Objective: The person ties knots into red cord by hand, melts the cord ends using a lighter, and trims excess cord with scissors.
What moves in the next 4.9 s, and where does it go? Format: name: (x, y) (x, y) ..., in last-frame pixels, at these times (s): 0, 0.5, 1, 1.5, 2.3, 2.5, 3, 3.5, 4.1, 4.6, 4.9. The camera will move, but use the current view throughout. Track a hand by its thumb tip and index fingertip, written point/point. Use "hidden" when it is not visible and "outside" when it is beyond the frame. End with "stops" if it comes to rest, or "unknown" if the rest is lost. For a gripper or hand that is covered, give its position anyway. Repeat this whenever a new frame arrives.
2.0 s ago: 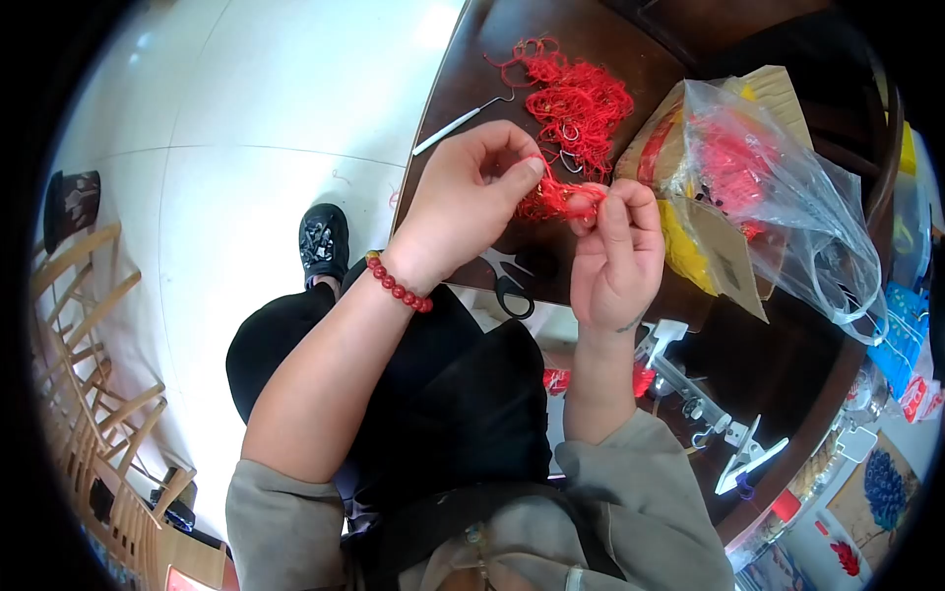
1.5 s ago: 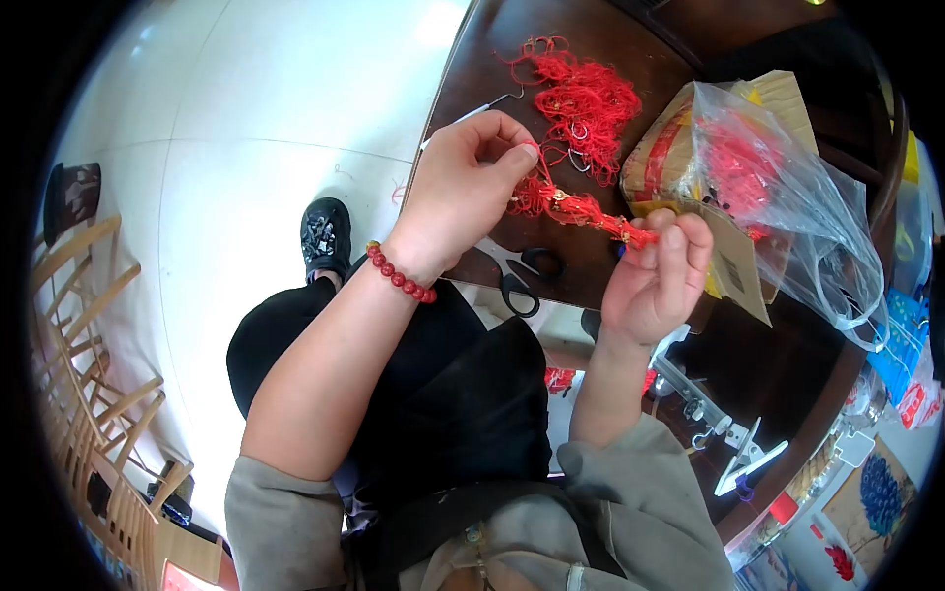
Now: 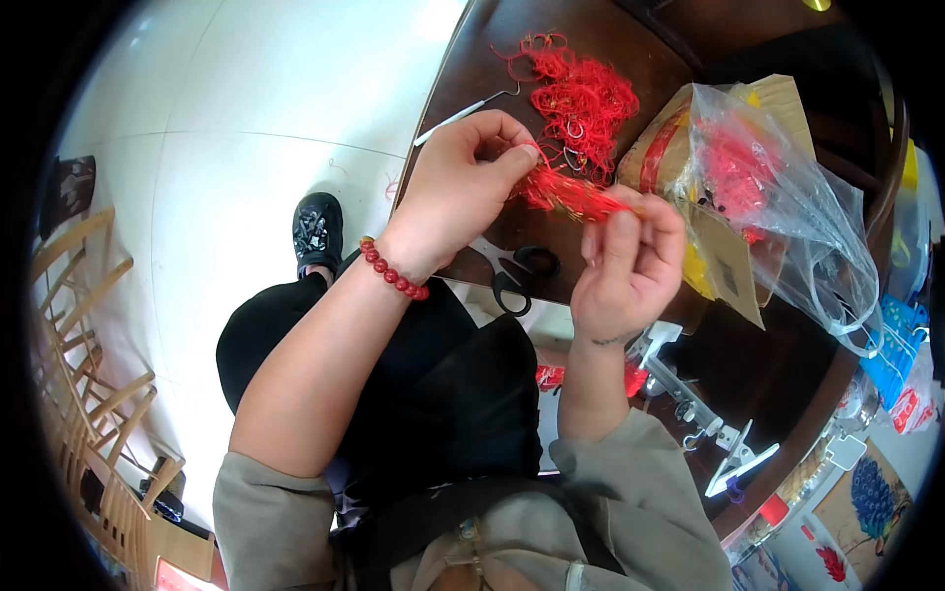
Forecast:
small knotted red cord piece: (536, 149) (538, 147) (550, 159) (534, 146) (568, 178) (571, 183) (579, 174) stops
bunch of red cords with gold beads: (567, 194) (571, 191) (584, 195) (575, 218) stops
left hand: (531, 148)/(531, 156) (535, 147)/(532, 155) (550, 158)/(548, 165) (535, 150)/(536, 156) (563, 176)/(563, 180) (564, 177)/(563, 182) (570, 174)/(576, 173) (575, 179)/(577, 171) (565, 185)/(570, 171) (568, 178)/(573, 169) (578, 183)/(577, 170)
right hand: (621, 211)/(641, 199) (637, 221)/(657, 206) (609, 207)/(616, 196) (657, 233)/(677, 218) (590, 204)/(605, 182) (576, 191)/(588, 178) (588, 185)/(600, 179) (584, 186)/(599, 179) (590, 189)/(598, 181) (594, 184)/(595, 168) (591, 180)/(596, 173)

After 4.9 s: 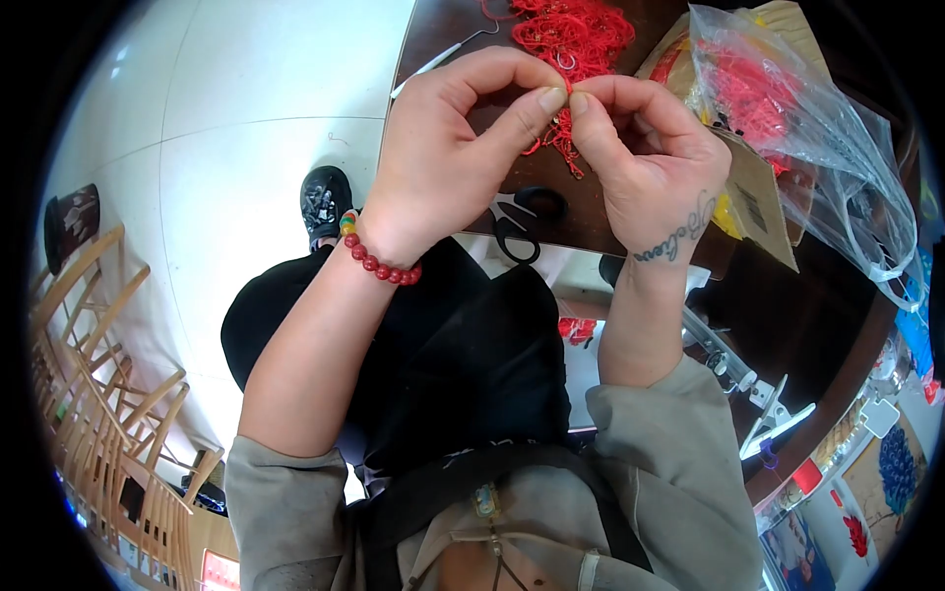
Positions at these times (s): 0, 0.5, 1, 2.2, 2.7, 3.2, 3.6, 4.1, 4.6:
small knotted red cord piece: (569, 92) (566, 89) (567, 90) (556, 82) (564, 76) (561, 85) (563, 79) (554, 75) (543, 83)
left hand: (560, 102)/(560, 91) (556, 98)/(557, 91) (553, 96)/(560, 93) (547, 87)/(550, 90) (546, 77)/(563, 76) (539, 81)/(557, 87) (534, 80)/(561, 88) (533, 81)/(549, 85) (521, 85)/(533, 93)
right hand: (576, 98)/(581, 91) (582, 95)/(582, 86) (580, 94)/(578, 80) (577, 92)/(572, 82) (583, 92)/(583, 75) (573, 101)/(580, 81) (580, 98)/(587, 81) (558, 96)/(566, 79) (547, 101)/(556, 83)

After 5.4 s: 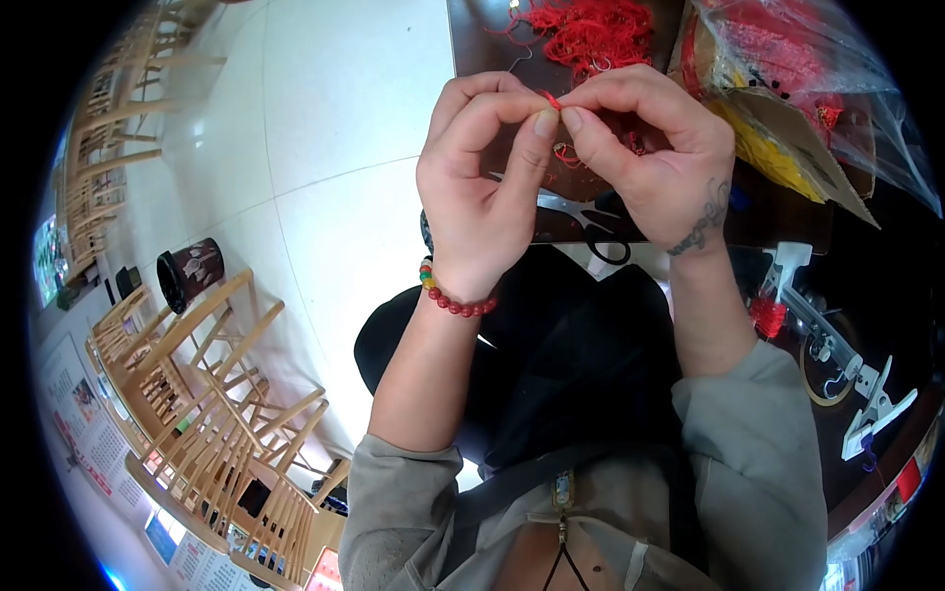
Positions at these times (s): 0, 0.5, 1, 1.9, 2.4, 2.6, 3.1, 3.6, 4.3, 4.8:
small knotted red cord piece: (552, 100) (567, 111) (559, 108) (562, 123) (569, 128) (567, 128) (561, 122) (565, 122) (562, 123) (559, 128)
left hand: (553, 121)/(550, 114) (561, 117)/(563, 95) (543, 119)/(551, 106) (547, 132)/(548, 128) (554, 137)/(555, 125) (551, 132)/(551, 126) (546, 130)/(547, 120) (557, 137)/(553, 128) stops
right hand: (571, 116)/(577, 102) (583, 119)/(579, 107) (575, 116)/(572, 100) (578, 126)/(579, 113) (582, 126)/(579, 112) (580, 128)/(574, 112) (585, 120)/(574, 102) (580, 128)/(575, 107) (587, 120)/(581, 96) (569, 142)/(576, 125)

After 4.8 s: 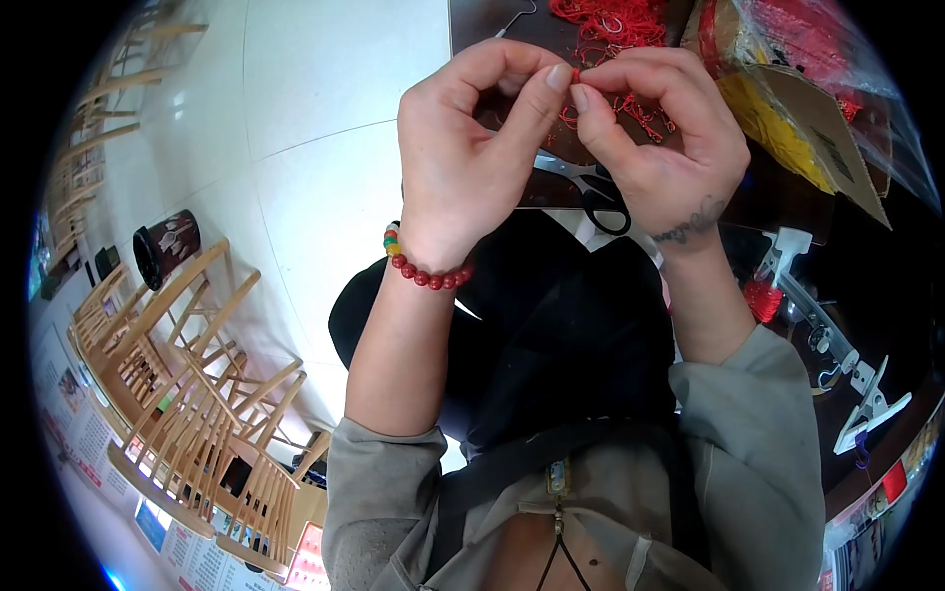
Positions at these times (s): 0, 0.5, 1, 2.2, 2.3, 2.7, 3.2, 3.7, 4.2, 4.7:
small knotted red cord piece: (574, 77) (574, 80) (580, 87) (581, 90) (580, 88) (572, 90) (558, 102) (557, 101) (551, 106) (558, 99)
left hand: (563, 74)/(564, 75) (566, 80)/(560, 79) (564, 90)/(559, 88) (563, 94)/(561, 83) (560, 97)/(562, 76) (559, 105)/(558, 90) (545, 108)/(545, 102) (541, 109)/(539, 92) (542, 110)/(540, 100) (547, 117)/(546, 94)
right hand: (584, 93)/(595, 74) (589, 95)/(594, 72) (595, 95)/(599, 70) (593, 99)/(583, 77) (596, 95)/(585, 78) (588, 89)/(591, 78) (575, 102)/(573, 90) (579, 98)/(575, 83) (570, 106)/(567, 91) (573, 95)/(571, 83)

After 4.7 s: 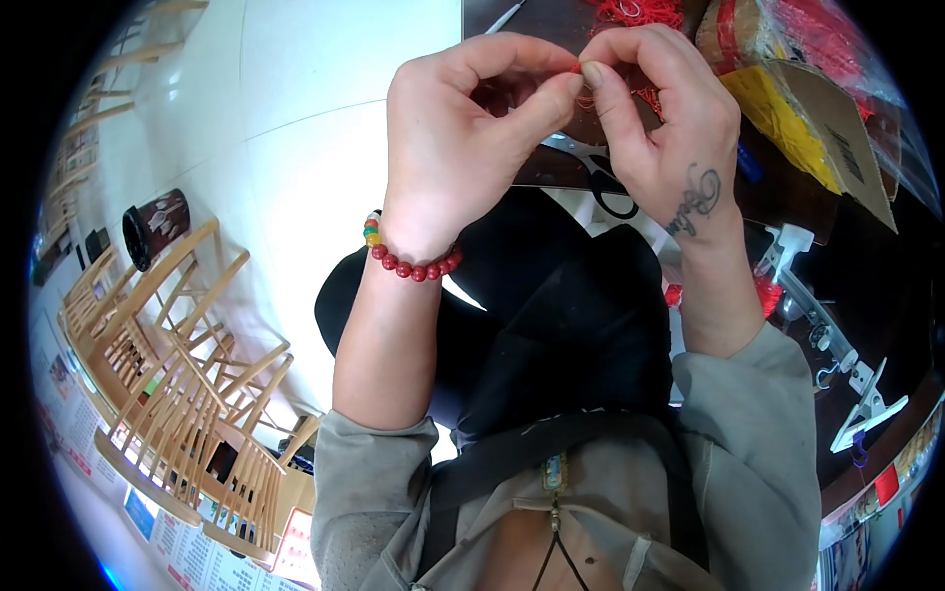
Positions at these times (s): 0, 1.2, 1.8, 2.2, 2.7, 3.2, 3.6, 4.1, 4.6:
small knotted red cord piece: (580, 69) (568, 70) (585, 64) (594, 71) (591, 70) (589, 81) (593, 82) (590, 95) (595, 90)
left hand: (567, 87)/(567, 65) (548, 62)/(556, 56) (570, 77)/(571, 62) (566, 80)/(567, 58) (571, 89)/(547, 41) (580, 102)/(559, 50) (578, 103)/(584, 85) (569, 94)/(584, 89) (573, 106)/(584, 96)
right hand: (597, 66)/(596, 54) (585, 69)/(588, 56) (601, 69)/(594, 53) (616, 80)/(613, 66) (604, 94)/(602, 70) (604, 88)/(598, 75) (609, 93)/(602, 77) (607, 95)/(598, 84) (618, 101)/(605, 83)

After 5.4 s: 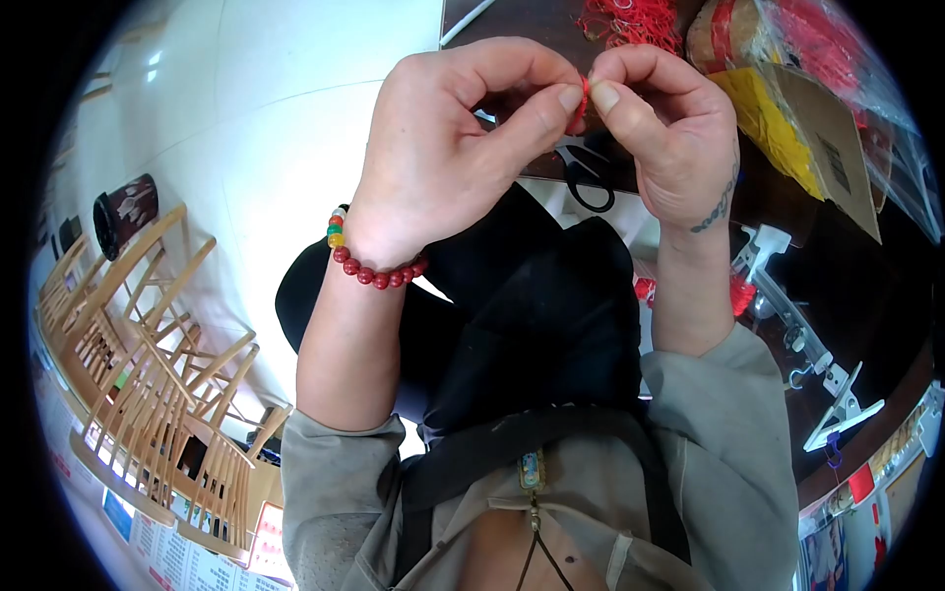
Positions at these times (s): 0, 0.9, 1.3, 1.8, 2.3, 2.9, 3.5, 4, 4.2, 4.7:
small knotted red cord piece: (585, 93) (585, 85) (584, 76) (579, 82) (576, 84) (580, 97) (595, 90) (604, 81) (602, 81) (586, 83)
left hand: (564, 99)/(575, 89) (562, 98)/(568, 82) (555, 91)/(559, 71) (551, 93)/(555, 75) (553, 94)/(554, 83) (556, 99)/(564, 91) (562, 95)/(576, 82) (580, 104)/(597, 68) (568, 95)/(581, 74) (571, 94)/(570, 78)
right hand: (607, 94)/(598, 72) (603, 97)/(592, 75) (613, 89)/(591, 72) (595, 92)/(589, 69) (587, 94)/(583, 75) (596, 92)/(584, 78) (620, 88)/(602, 73) (632, 97)/(618, 73) (629, 105)/(615, 78) (601, 97)/(603, 74)

